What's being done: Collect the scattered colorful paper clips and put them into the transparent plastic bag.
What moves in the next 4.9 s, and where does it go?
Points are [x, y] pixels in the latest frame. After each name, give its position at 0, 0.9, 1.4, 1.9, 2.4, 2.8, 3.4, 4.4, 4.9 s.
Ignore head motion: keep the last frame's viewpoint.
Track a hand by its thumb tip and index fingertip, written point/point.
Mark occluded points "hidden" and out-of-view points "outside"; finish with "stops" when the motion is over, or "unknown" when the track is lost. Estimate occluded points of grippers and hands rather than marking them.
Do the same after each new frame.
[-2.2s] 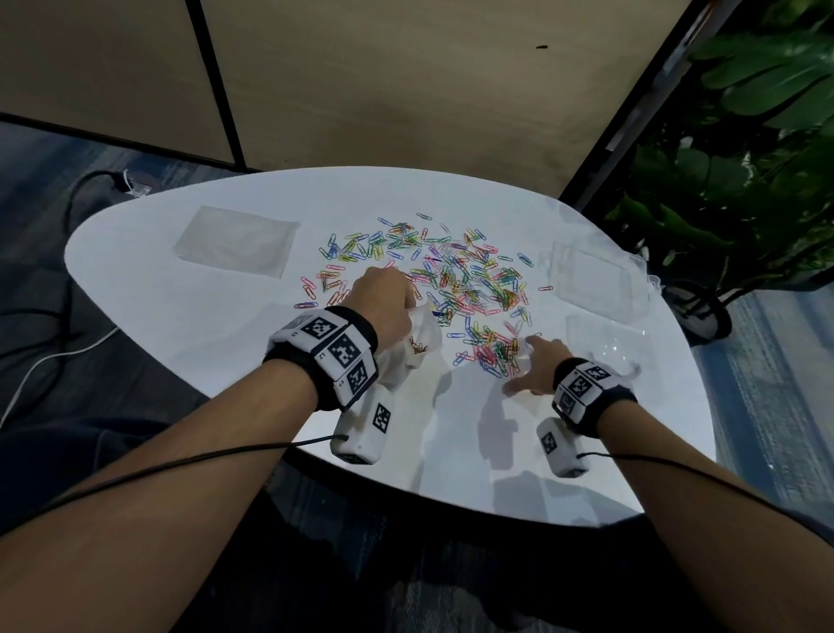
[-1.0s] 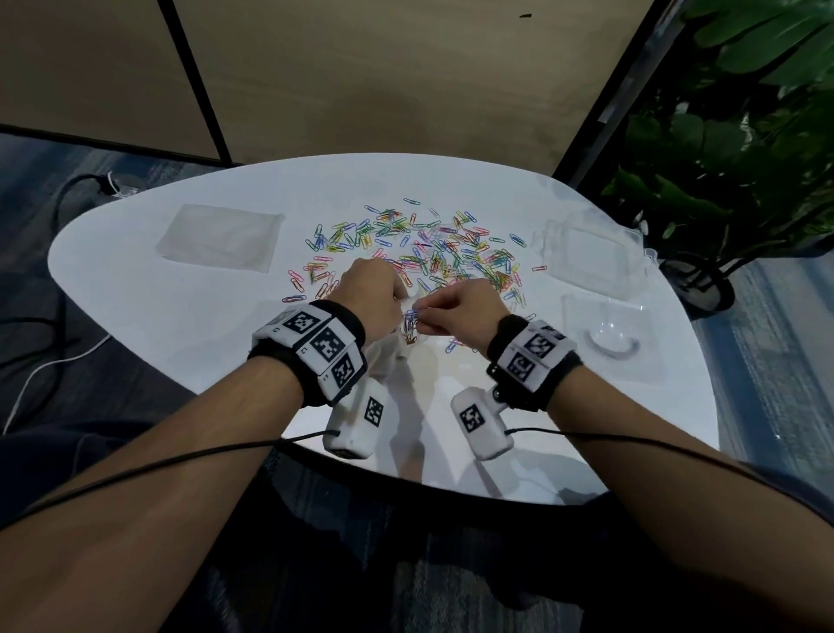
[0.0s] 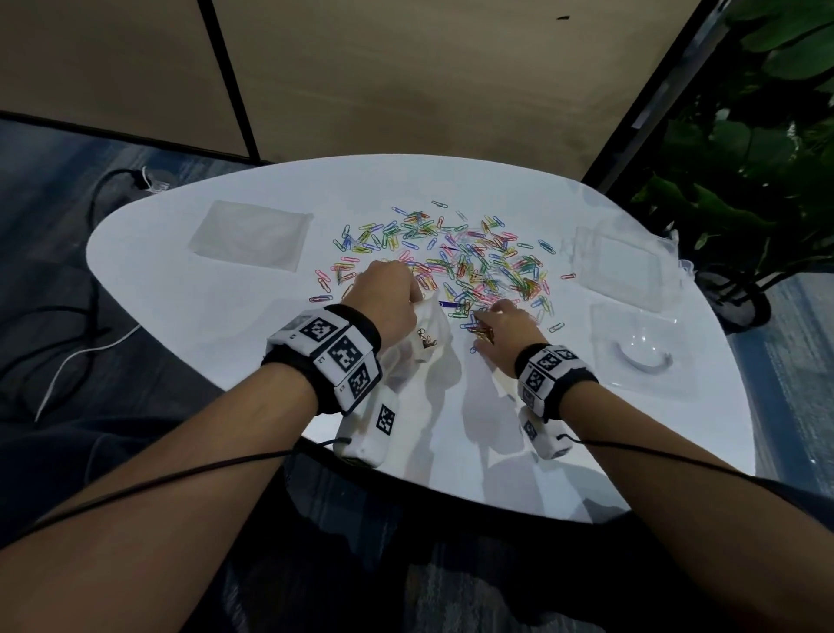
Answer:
transparent plastic bag with clips: [417, 339] [422, 344] [415, 332] [378, 337] [352, 341] [385, 337] [417, 347] [389, 321] [390, 339]
bunch of colorful paper clips: [480, 332] [436, 315] hidden hidden hidden hidden hidden hidden hidden
bunch of colorful paper clips: hidden hidden hidden [485, 324] [460, 316] [485, 299] [432, 301] hidden hidden
left hand: [400, 305]/[422, 307] [417, 305]/[433, 302] [400, 297]/[418, 295] [362, 293]/[379, 296] [342, 295]/[360, 298] [366, 303]/[374, 318] [417, 290]/[427, 302] [362, 293]/[378, 298] [385, 295]/[397, 306]
right hand: [478, 340]/[479, 314] [445, 311]/[444, 305] [451, 300]/[434, 292] [472, 343]/[486, 311] [475, 317]/[464, 323] [489, 303]/[491, 293] [437, 311]/[429, 305] [489, 310]/[484, 306] [479, 265]/[477, 257]

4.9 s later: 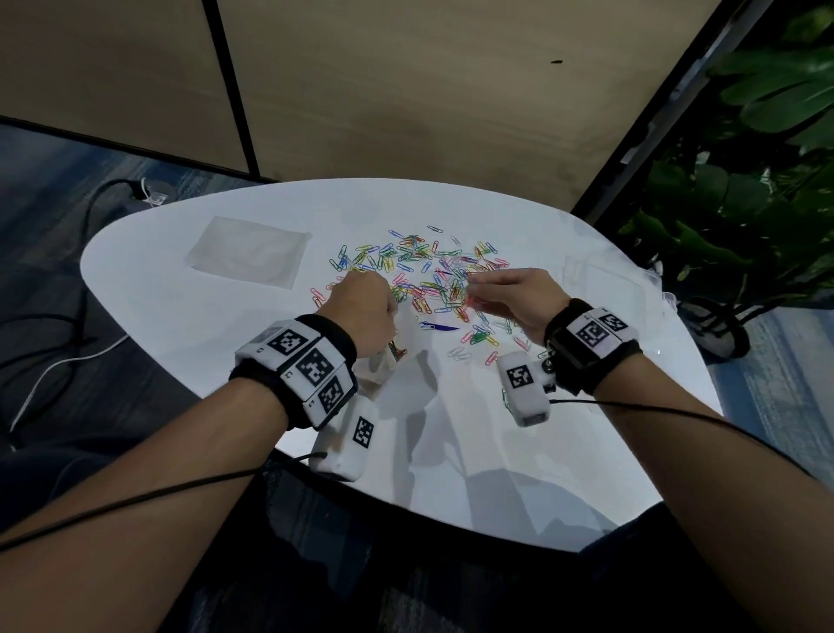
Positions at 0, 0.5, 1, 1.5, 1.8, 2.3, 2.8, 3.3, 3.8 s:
transparent plastic bag with clips: [383, 362] [393, 357] [399, 349] [380, 353] [381, 355] [393, 352] [387, 362] [384, 344] [356, 347]
left hand: [380, 318]/[391, 329] [387, 316]/[402, 320] [385, 318]/[398, 326] [356, 317]/[372, 323] [357, 327]/[370, 327] [377, 323]/[389, 320] [396, 312]/[406, 319] [368, 310]/[384, 317] [334, 310]/[352, 314]
right hand: [472, 291]/[471, 284] [423, 317]/[403, 314] [494, 417]/[516, 394] [456, 338]/[471, 297] [474, 321]/[469, 324] [473, 302]/[471, 300] [408, 326]/[397, 333] [522, 405]/[536, 383] [439, 346]/[467, 309]

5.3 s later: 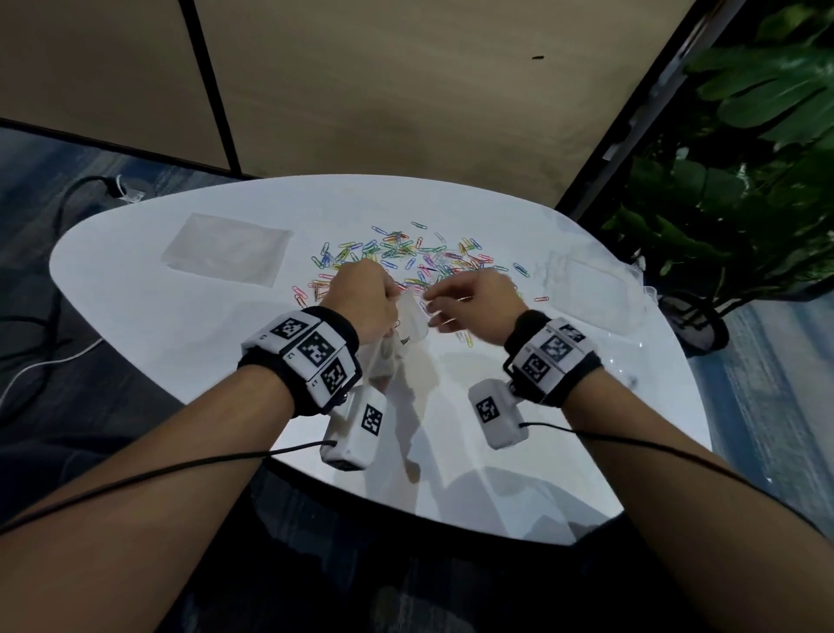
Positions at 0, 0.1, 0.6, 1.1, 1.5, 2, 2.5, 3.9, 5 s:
transparent plastic bag with clips: [399, 334] [396, 338] [391, 345] [393, 341] [391, 342] [391, 335] [373, 338] [365, 355] [271, 340]
bunch of colorful paper clips: hidden hidden [482, 305] [487, 313] [406, 314] hidden hidden hidden hidden
left hand: [389, 299]/[398, 304] [387, 296]/[397, 301] [381, 299]/[392, 295] [379, 298]/[393, 300] [381, 300]/[393, 308] [374, 299]/[389, 309] [352, 304]/[368, 310] [360, 303]/[375, 310] [246, 299]/[265, 302]
right hand: [438, 305]/[427, 299] [480, 313]/[482, 300] [487, 327]/[491, 286] [493, 304]/[493, 301] [417, 311]/[410, 308] [456, 297]/[437, 290] [448, 333]/[476, 297] [383, 327]/[381, 332] [387, 325]/[396, 302]

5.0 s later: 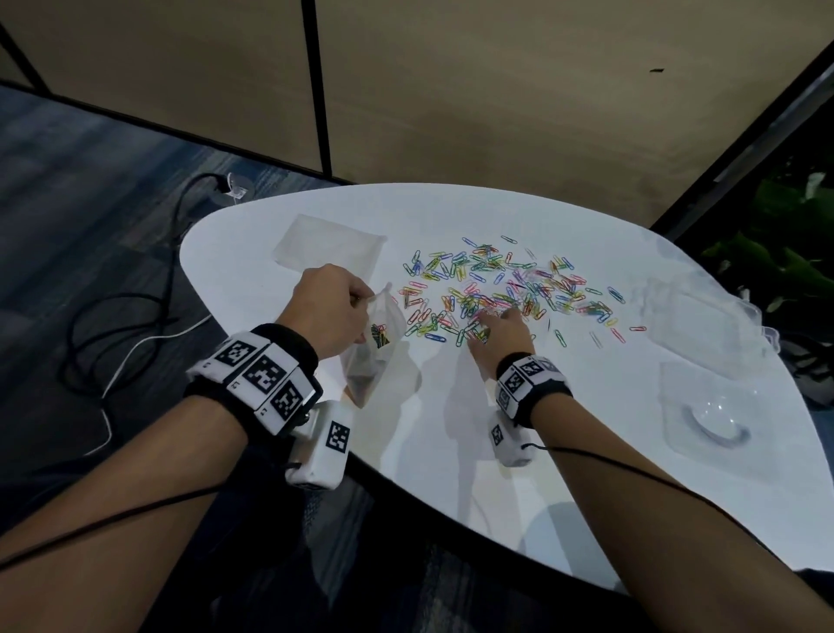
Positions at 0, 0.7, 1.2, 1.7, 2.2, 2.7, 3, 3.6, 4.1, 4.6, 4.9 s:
transparent plastic bag with clips: [374, 345] [375, 344] [365, 348] [336, 333] [331, 333] [337, 341] [357, 332] [366, 348] [369, 339] [372, 337] [376, 335]
bunch of colorful paper clips: [478, 328] [506, 323] [383, 307] hidden hidden hidden hidden hidden hidden hidden hidden
bunch of colorful paper clips: hidden hidden hidden hidden [417, 315] [452, 327] [375, 291] [378, 328] hidden hidden hidden
bunch of colorful paper clips: hidden hidden hidden hidden hidden hidden hidden hidden [466, 311] [475, 315] [474, 283]
left hand: [356, 302]/[372, 307] [358, 308]/[376, 312] [361, 304]/[378, 309] [304, 295]/[324, 304] [308, 293]/[327, 298] [322, 298]/[344, 298] [335, 302]/[357, 305] [355, 299]/[373, 298] [347, 296]/[363, 300] [353, 296]/[369, 301] [356, 300]/[376, 308]
right hand: [473, 338]/[482, 316] [502, 308]/[507, 309] [385, 318]/[382, 311] [414, 281]/[398, 272] [423, 355]/[391, 322] [457, 308]/[452, 304] [385, 288]/[381, 281] [405, 310]/[379, 305] [469, 358]/[449, 330] [483, 313]/[473, 316] [473, 294]/[475, 285]

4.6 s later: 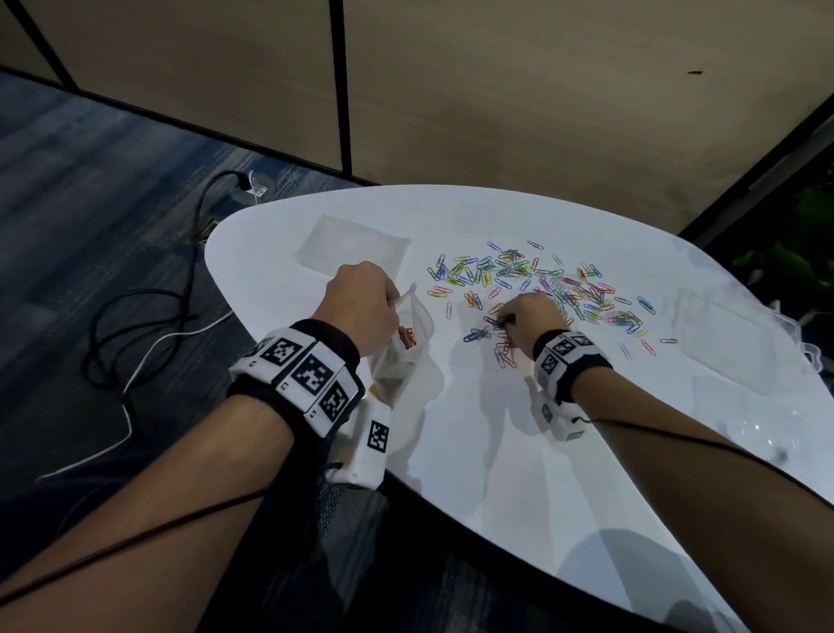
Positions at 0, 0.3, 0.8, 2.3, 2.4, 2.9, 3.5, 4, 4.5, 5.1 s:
transparent plastic bag with clips: [401, 345] [406, 342] [401, 361] [408, 344] [408, 344] [406, 359] [407, 341] [408, 345] [435, 348] [464, 346]
bunch of colorful paper clips: [502, 322] [505, 291] [421, 311] hidden hidden hidden hidden hidden hidden hidden
bunch of colorful paper clips: hidden hidden hidden [524, 348] [528, 348] [422, 338] hidden hidden hidden hidden
bunch of colorful paper clips: hidden hidden hidden hidden hidden hidden [508, 337] [490, 319] [506, 296] hidden
left hand: [384, 302]/[399, 308] [387, 307]/[407, 315] [402, 305]/[421, 312] [385, 311]/[403, 319] [386, 311]/[404, 320] [406, 312]/[420, 316] [377, 316]/[389, 334] [385, 314]/[401, 322] [417, 315]/[433, 320] [444, 310]/[458, 314]
right hand: [510, 320]/[500, 323] [504, 302]/[505, 292] [421, 319]/[416, 336] [538, 346]/[525, 347] [539, 342]/[531, 342] [421, 316]/[414, 314] [496, 352]/[519, 336] [501, 325]/[495, 327] [508, 298]/[507, 294] [531, 300]/[499, 298]

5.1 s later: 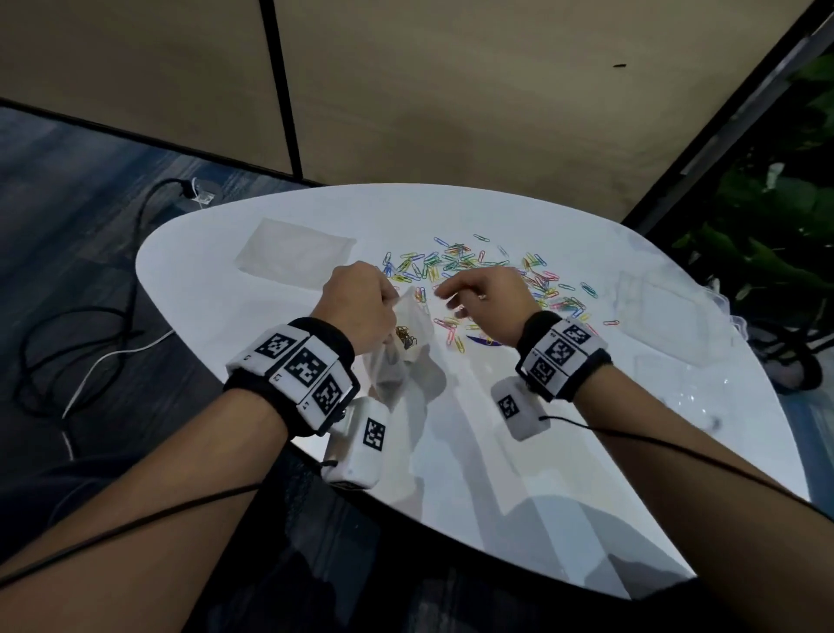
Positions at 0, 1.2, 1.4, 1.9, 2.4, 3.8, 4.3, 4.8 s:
transparent plastic bag with clips: [401, 342] [404, 348] [411, 349] [411, 362] [414, 345] [450, 358] [457, 337] [447, 341]
bunch of colorful paper clips: hidden [514, 304] [510, 279] hidden hidden hidden hidden hidden
left hand: [378, 308]/[394, 310] [386, 315]/[400, 314] [395, 317]/[414, 315] [416, 308]/[428, 317] [394, 314]/[410, 319] [447, 310]/[457, 321] [442, 299]/[458, 305] [425, 303]/[439, 307]
right hand: [467, 292]/[437, 292] [516, 306]/[518, 302] [515, 285]/[517, 277] [436, 335]/[430, 319] [481, 352]/[463, 337] [471, 308]/[471, 303] [495, 288]/[480, 290] [543, 347]/[530, 314]

